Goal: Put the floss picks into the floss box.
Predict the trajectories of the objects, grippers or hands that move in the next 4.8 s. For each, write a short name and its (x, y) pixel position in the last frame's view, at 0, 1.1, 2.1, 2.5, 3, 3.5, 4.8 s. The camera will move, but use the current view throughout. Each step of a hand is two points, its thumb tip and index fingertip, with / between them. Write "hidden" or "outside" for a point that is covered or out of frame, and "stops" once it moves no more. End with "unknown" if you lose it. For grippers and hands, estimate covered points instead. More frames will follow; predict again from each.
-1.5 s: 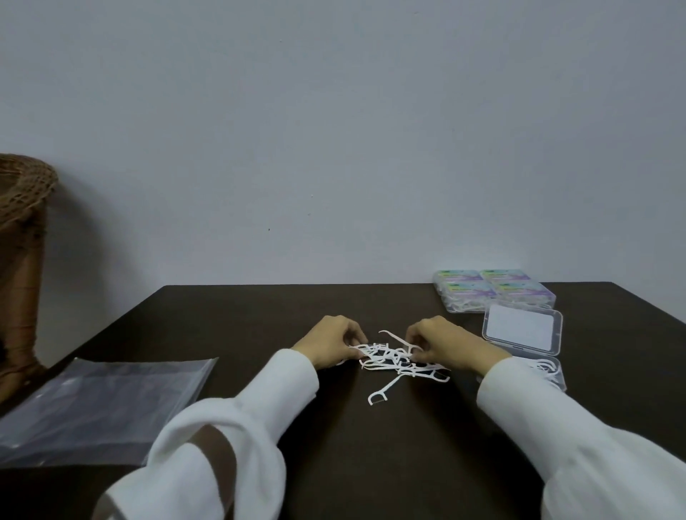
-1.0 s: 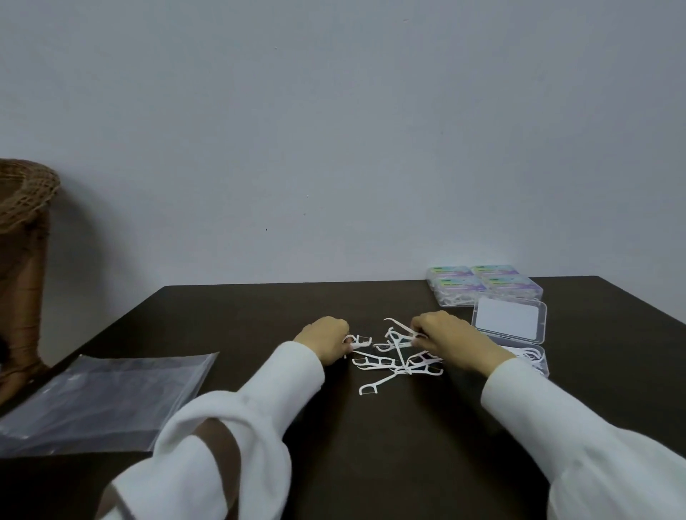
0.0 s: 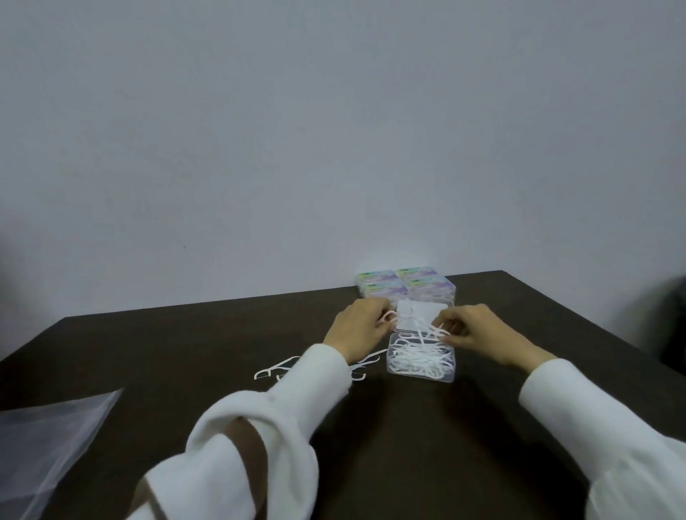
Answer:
bunch of white floss picks: (390, 317) (411, 337) hidden hidden hidden hidden hidden
bunch of white floss picks: (278, 370) (278, 370) (278, 370) (278, 370) (278, 370) (278, 370) (293, 377)
bunch of white floss picks: (364, 363) (364, 363) (364, 363) (364, 363) (364, 363) (364, 363) (342, 372)
left hand: (396, 319)/(387, 321) (410, 338)/(412, 316) (395, 333)/(406, 316) (393, 338)/(404, 321) (403, 333)/(410, 321) (363, 327)/(375, 319) (293, 372)/(297, 365)
right hand: (438, 340)/(429, 327) (434, 336)/(432, 334) (437, 334)/(429, 331) (428, 341)/(424, 339) (440, 347)/(434, 338) (431, 332)/(422, 331) (345, 369)/(346, 368)

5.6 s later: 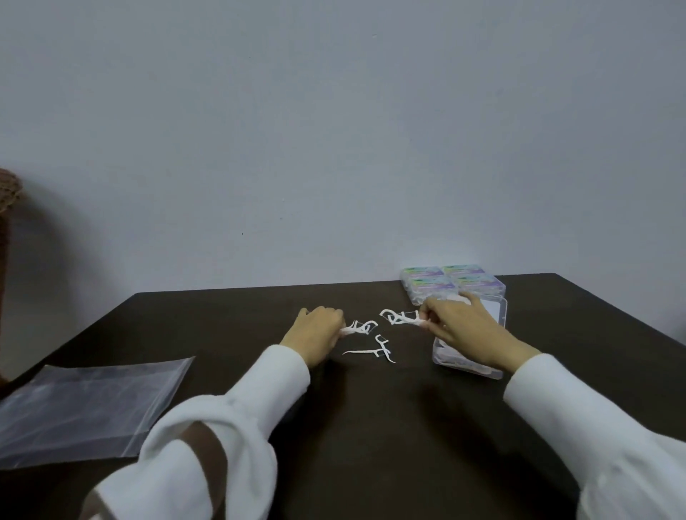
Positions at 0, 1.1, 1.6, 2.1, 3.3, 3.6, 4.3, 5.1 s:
bunch of white floss picks: (359, 328) (464, 332) (453, 336) hidden hidden hidden hidden hidden
bunch of white floss picks: (402, 317) (488, 338) (484, 341) hidden hidden hidden hidden hidden
white floss pick: (362, 352) (362, 352) (362, 352) (362, 352) (392, 345) (442, 322) hidden hidden
white floss pick: (385, 348) (385, 348) (385, 348) (385, 348) (463, 338) (473, 338) hidden hidden
left hand: (343, 320)/(342, 320) (467, 332)/(468, 320) (451, 335)/(454, 322) (397, 330)/(401, 321) (379, 338)/(378, 326) (425, 312)/(419, 303) (445, 298)/(443, 299) (447, 340)/(458, 325)
right hand: (417, 316)/(421, 319) (492, 339)/(488, 331) (492, 345)/(486, 335) (489, 334)/(484, 325) (470, 337)/(461, 333) (490, 337)/(479, 336) (491, 317)/(495, 311) (496, 343)/(478, 327)

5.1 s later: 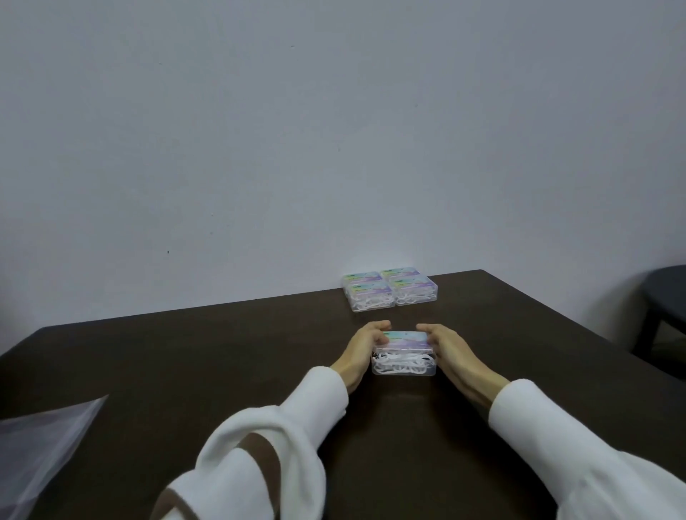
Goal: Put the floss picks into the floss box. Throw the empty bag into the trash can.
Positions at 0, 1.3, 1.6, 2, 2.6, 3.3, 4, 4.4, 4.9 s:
clear plastic floss box: (404, 354) (406, 353) (406, 352) (409, 342) (403, 315) (306, 327) stops
left hand: (383, 345)/(394, 328) (404, 365)/(399, 321) (404, 356)/(412, 324) (409, 349)/(400, 324) (397, 309)/(381, 284) (399, 288)/(380, 273) (323, 302)/(314, 285) (304, 300)/(297, 284) (269, 307)/(270, 286)
right hand: (428, 343)/(413, 328) (423, 335)/(414, 321) (423, 334)/(413, 319) (414, 332)/(414, 319) (407, 307)/(424, 283) (402, 284)/(404, 267) (332, 297)/(334, 281) (312, 297)/(318, 282) (288, 303)/(285, 289)

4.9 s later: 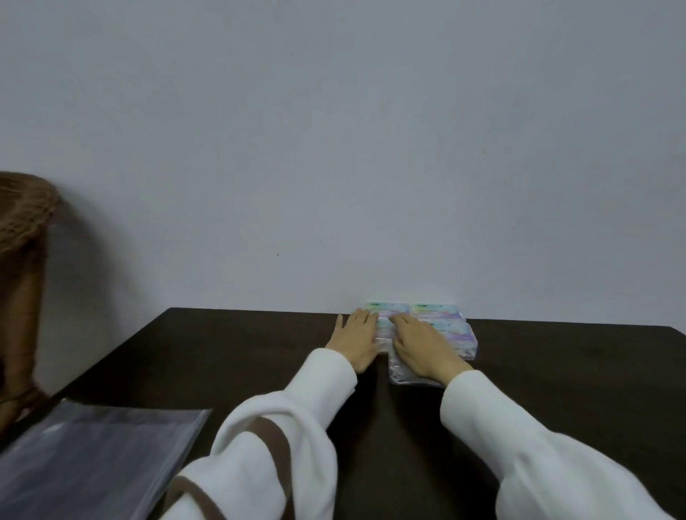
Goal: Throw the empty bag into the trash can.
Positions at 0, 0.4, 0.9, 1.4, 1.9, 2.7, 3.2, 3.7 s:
empty clear plastic bag: (99, 461) (99, 461) (87, 476) (67, 497) (72, 446) outside outside outside
left hand: (371, 335)/(373, 308) (235, 384)/(252, 356) (7, 462)/outside outside (7, 459)/(20, 438) outside outside outside
right hand: (394, 336)/(390, 315) (264, 386)/(258, 372) (115, 445)/(129, 408) (71, 457)/(94, 426) (109, 412)/(97, 404) (75, 417)/(50, 430) outside outside

